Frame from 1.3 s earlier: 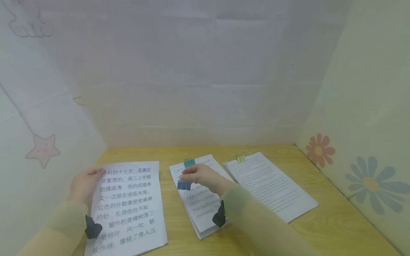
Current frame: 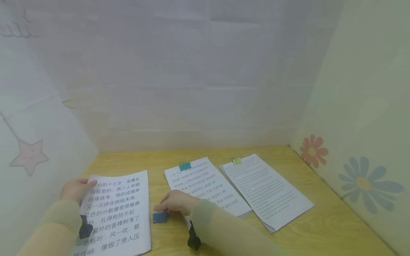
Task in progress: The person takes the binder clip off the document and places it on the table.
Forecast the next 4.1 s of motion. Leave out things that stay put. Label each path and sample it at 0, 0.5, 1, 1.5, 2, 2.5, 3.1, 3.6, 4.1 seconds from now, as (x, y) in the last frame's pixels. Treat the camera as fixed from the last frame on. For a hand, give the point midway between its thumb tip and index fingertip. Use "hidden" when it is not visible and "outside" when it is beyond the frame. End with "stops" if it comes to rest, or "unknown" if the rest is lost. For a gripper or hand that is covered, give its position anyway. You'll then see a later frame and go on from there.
large-print English document: (204, 195) (204, 195) (204, 195) (204, 195) (204, 195) (204, 195) (205, 198) (208, 198) (212, 205)
teal binder clip: (184, 166) (184, 166) (184, 166) (184, 166) (184, 166) (184, 166) (186, 166) (192, 161) (200, 163)
left hand: (95, 181) (97, 172) unknown
right hand: (160, 209) (161, 209) (167, 202) (191, 184) (212, 168) (216, 166) (217, 165) (212, 161) (216, 157)

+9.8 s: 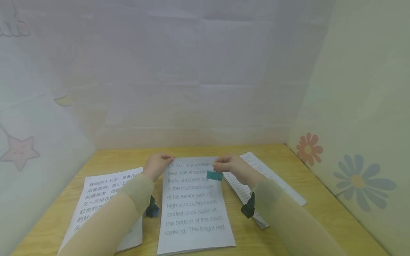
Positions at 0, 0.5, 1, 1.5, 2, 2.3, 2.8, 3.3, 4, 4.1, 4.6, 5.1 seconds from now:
teal binder clip: hidden (220, 182) (229, 195) (238, 213) (239, 221) stops

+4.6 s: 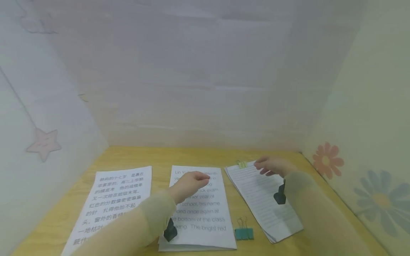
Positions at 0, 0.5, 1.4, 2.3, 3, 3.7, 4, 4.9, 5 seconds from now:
small-print document with yellow clip: (270, 197) (270, 197) (267, 195) (272, 193) (285, 202) (296, 208) (302, 210) (300, 226) (299, 226)
left hand: (215, 181) (234, 173) (240, 174) (237, 175) (237, 178) (236, 181) (235, 181) (228, 181) (228, 182)
right hand: (260, 167) (265, 156) (264, 160) (271, 155) (292, 160) (307, 162) (313, 162) (314, 173) (314, 173)

